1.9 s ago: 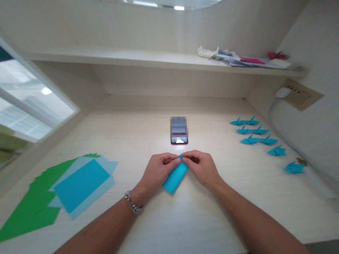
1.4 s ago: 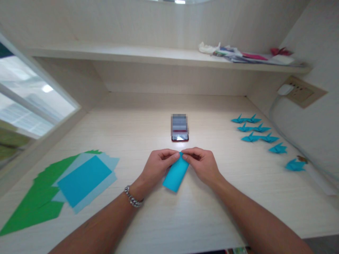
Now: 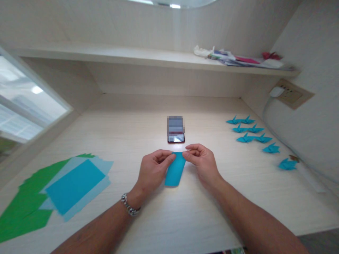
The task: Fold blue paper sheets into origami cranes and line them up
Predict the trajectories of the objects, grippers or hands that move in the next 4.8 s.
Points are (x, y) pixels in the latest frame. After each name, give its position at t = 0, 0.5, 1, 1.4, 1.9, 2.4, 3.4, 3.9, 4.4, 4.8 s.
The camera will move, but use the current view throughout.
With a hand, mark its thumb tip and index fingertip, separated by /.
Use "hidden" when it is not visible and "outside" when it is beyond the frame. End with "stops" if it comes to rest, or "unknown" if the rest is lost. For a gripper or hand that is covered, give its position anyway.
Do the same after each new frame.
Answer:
folded blue paper sheet: (175, 169) (176, 169) (176, 167) (175, 167) (178, 159) (182, 156) (179, 153) (181, 153) (177, 148) (171, 158)
right hand: (183, 154)/(187, 149) (180, 155)/(182, 156) (182, 153)/(184, 156) (181, 154)/(182, 156) (182, 153)/(183, 155) (182, 155)/(183, 158) (179, 157)/(179, 159) (180, 157)/(181, 160) (179, 155)/(180, 159) (176, 164)/(181, 168)

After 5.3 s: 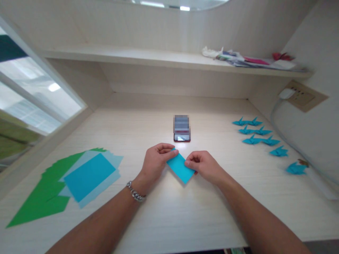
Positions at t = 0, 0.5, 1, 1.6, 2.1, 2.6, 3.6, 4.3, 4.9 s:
folded blue paper sheet: (180, 167) (182, 170) (183, 168) (181, 158) (187, 167) (186, 164) (179, 165) (176, 168) (177, 166)
left hand: (179, 152)/(175, 148) (181, 157)/(178, 152) (181, 156)/(178, 152) (177, 152)/(174, 149) (177, 163)/(181, 166) (181, 161)/(184, 160) (182, 157)/(182, 155) (179, 157)/(181, 155) (179, 158)/(180, 158)
right hand: (184, 164)/(187, 166) (184, 162)/(185, 166) (189, 160)/(186, 163) (190, 153)/(190, 156) (192, 156)/(192, 159) (193, 154)/(193, 156) (189, 158)/(187, 152) (191, 157)/(189, 153) (191, 160)/(192, 153)

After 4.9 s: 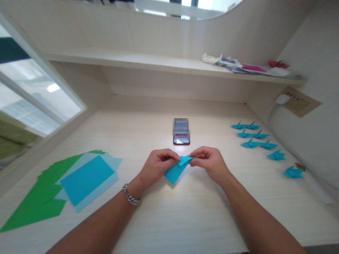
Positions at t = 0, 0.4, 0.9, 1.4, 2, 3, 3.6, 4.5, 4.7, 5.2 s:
right hand: (191, 163)/(191, 156) (190, 163)/(191, 157) (189, 162)/(188, 158) (187, 162)/(185, 161) (185, 167)/(184, 164) (186, 168)/(185, 163) (186, 169)/(185, 163) (185, 164)/(185, 161) (186, 163)/(186, 159) (186, 161)/(187, 153)

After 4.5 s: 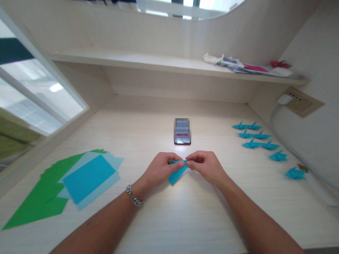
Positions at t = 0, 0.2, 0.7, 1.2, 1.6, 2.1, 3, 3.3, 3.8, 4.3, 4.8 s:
right hand: (187, 164)/(186, 161) (187, 163)/(188, 159) (188, 161)/(188, 153) (188, 160)/(189, 155) (187, 161)/(189, 155) (187, 160)/(189, 156) (187, 161)/(188, 157) (187, 161)/(187, 157) (187, 162)/(187, 158) (187, 163)/(187, 156) (188, 158)/(188, 155)

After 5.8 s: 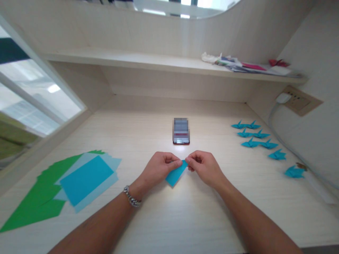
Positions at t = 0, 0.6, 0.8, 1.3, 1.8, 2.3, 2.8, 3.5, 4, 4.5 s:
folded blue paper sheet: (176, 174) (177, 172) (179, 169) (180, 170) (178, 171) (174, 164) (173, 173) (174, 160) (176, 155) (181, 161)
left hand: (183, 162)/(182, 166) (182, 163)/(182, 165) (181, 160)/(181, 163) (182, 163)/(183, 163) (180, 162)/(182, 166) (175, 154)/(175, 159) (179, 163)/(181, 166) (177, 155)/(176, 160) (179, 158)/(175, 153) (183, 165)/(181, 162)
right hand: (186, 160)/(187, 164) (185, 161)/(184, 164) (187, 159)/(186, 162) (185, 161)/(186, 165) (186, 164)/(183, 167) (195, 162)/(193, 164) (186, 163)/(186, 170) (195, 150)/(194, 155) (187, 160)/(188, 164) (185, 158)/(186, 161)

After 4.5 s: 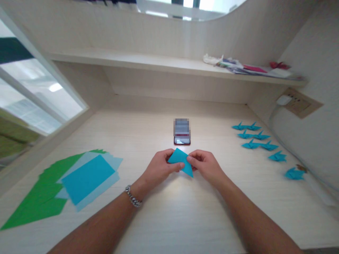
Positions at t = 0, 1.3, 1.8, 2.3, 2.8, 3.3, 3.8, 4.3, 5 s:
folded blue paper sheet: (182, 162) (180, 169) (180, 173) (180, 168) (179, 171) (179, 171) (178, 172) (181, 162) (182, 167)
left hand: (184, 165)/(182, 162) (178, 160)/(180, 157) (183, 164)/(182, 162) (181, 158)/(182, 154) (183, 163)/(182, 158) (183, 164)/(182, 158) (182, 163)/(181, 158) (184, 170)/(185, 161) (184, 158)/(183, 164)
right hand: (186, 159)/(187, 161) (190, 161)/(186, 156) (184, 167)/(182, 164) (185, 165)/(184, 161) (183, 168)/(183, 164) (182, 168)/(183, 164) (182, 168)/(182, 163) (183, 163)/(184, 159) (184, 162)/(183, 163)

